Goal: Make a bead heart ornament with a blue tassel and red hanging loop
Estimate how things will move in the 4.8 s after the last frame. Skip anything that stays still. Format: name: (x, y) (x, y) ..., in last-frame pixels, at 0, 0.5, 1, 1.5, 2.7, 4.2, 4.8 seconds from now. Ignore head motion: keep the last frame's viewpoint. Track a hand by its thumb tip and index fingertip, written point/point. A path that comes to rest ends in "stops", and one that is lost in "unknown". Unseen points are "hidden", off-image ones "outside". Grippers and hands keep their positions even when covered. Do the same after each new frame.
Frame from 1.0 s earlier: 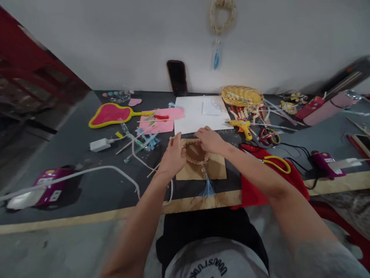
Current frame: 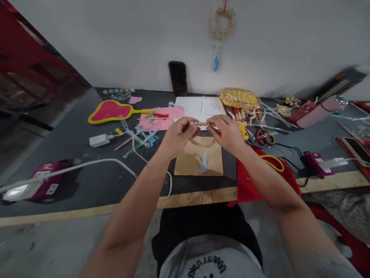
bead heart with blue tassel: (202, 134) (208, 116) (196, 121) (176, 142) (178, 187) (197, 154) (199, 144)
brown cardboard square: (199, 157) (199, 157) (199, 157) (199, 155) (222, 110) (194, 133) (194, 133)
left hand: (202, 123)/(199, 125) (200, 94)/(197, 98) (184, 101)/(183, 104) (160, 117)/(159, 119) (159, 166)/(165, 160) (185, 140)/(184, 141) (196, 133)/(191, 135)
right hand: (207, 127)/(206, 124) (220, 126)/(213, 119) (214, 170)/(210, 167) (209, 173)/(207, 168) (226, 129)/(224, 129) (212, 153)/(200, 158) (204, 180)/(203, 173)

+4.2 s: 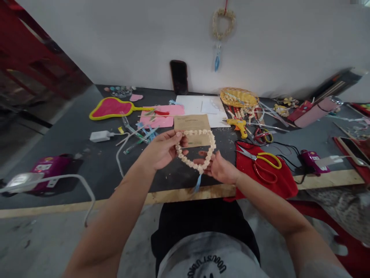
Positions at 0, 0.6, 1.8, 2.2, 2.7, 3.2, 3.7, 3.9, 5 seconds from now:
bead heart with blue tassel: (196, 150) (198, 141) (172, 127) (174, 132) (200, 148) (203, 147) (199, 150) stops
brown cardboard square: (193, 130) (193, 130) (192, 135) (217, 121) (202, 156) stops
left hand: (185, 135)/(183, 136) (195, 130)/(191, 132) (154, 111)/(155, 113) (155, 115)/(159, 117) (188, 139)/(189, 140) (193, 137)/(193, 139) (193, 142)/(192, 142) (190, 142)/(189, 144) (184, 171)/(188, 162)
right hand: (211, 149)/(199, 154) (202, 175)/(202, 169) (198, 151)/(199, 145) (220, 132)/(216, 137) (208, 185)/(209, 187) (207, 175)/(209, 164) (211, 181)/(209, 176) (210, 184)/(208, 178) (218, 201)/(206, 193)

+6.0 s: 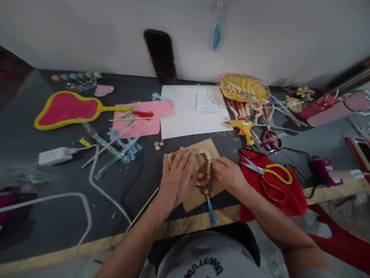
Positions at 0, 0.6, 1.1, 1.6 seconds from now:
left hand: (199, 171)/(195, 154) (202, 170)/(203, 152) (197, 166)/(199, 151) (173, 173)/(175, 158)
right hand: (214, 166)/(208, 164) (216, 167)/(208, 163) (216, 166)/(210, 162) (224, 166)/(218, 175)

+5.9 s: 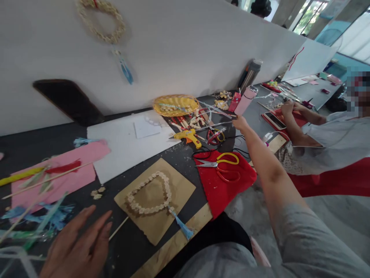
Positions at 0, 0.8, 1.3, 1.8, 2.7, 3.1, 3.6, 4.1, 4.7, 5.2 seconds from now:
red thread spool: hidden hidden hidden hidden hidden hidden (242, 123) (230, 125) (186, 134) (218, 78)
short cream bead strand: hidden hidden hidden hidden (196, 119) (205, 102) (201, 102) hidden hidden hidden
left hand: (107, 228)/(111, 212) (105, 203)/(75, 194) unknown
right hand: (233, 122)/(232, 120) (220, 125)/(214, 122) (228, 144)/(228, 145) (219, 136)/(222, 139) (199, 121)/(201, 121) (207, 97)/(209, 102) (201, 98)/(202, 100) unknown

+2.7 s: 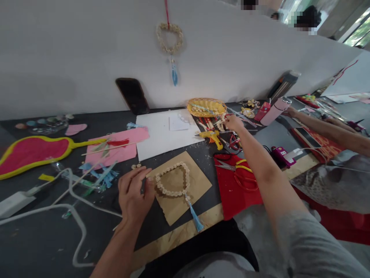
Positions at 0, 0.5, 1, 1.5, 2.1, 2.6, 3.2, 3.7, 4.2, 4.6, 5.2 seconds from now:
red thread spool: hidden hidden (268, 133) (256, 132) (220, 129) (257, 84) (240, 134) (229, 139) stops
length of red thread: hidden hidden hidden hidden hidden (208, 109) (196, 126) (195, 129) (199, 124) (209, 121) (216, 121)
short cream bead strand: (221, 122) (232, 108) (229, 107) hidden hidden hidden hidden hidden hidden hidden hidden
left hand: (149, 178)/(151, 170) (149, 177)/(151, 169) (148, 176)/(151, 171) (149, 181)/(154, 177) (190, 160)/(177, 130) (179, 138)/(178, 141) (162, 128)/(165, 132) (178, 120)/(180, 125) (197, 121)/(197, 127) (212, 125)/(213, 133) (209, 135)/(208, 137)
right hand: (224, 124)/(225, 125) (236, 103)/(236, 108) (230, 103)/(230, 105) unknown

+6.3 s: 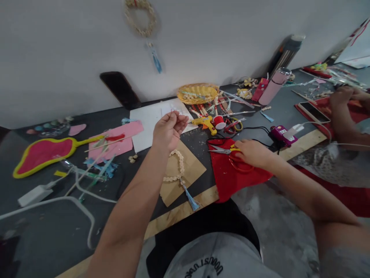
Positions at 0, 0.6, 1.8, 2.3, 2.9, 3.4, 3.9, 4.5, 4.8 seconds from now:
scissors with yellow and red handles: (232, 151) (232, 153) (209, 146) (213, 141) (215, 142) (215, 139) (241, 134) (238, 151) (238, 151)
length of red thread: (186, 120) (185, 120) (193, 117) (200, 115) (201, 116) (205, 119) (203, 122) (170, 154) (153, 148)
left hand: (178, 110)/(177, 114) (180, 110)/(179, 113) (192, 112)/(192, 114) (199, 108)/(198, 113) (201, 110)/(199, 115) (205, 116)/(205, 120) (202, 120)/(199, 123) (180, 167)/(178, 167) (152, 152)/(155, 156)
right hand: (236, 151)/(235, 149) (240, 159)/(233, 148) (206, 137)/(200, 141) (213, 136)/(206, 138) (217, 135)/(206, 135) (214, 128)/(211, 138) (237, 141)/(242, 127) (170, 160)/(158, 150) (154, 147)/(155, 150)

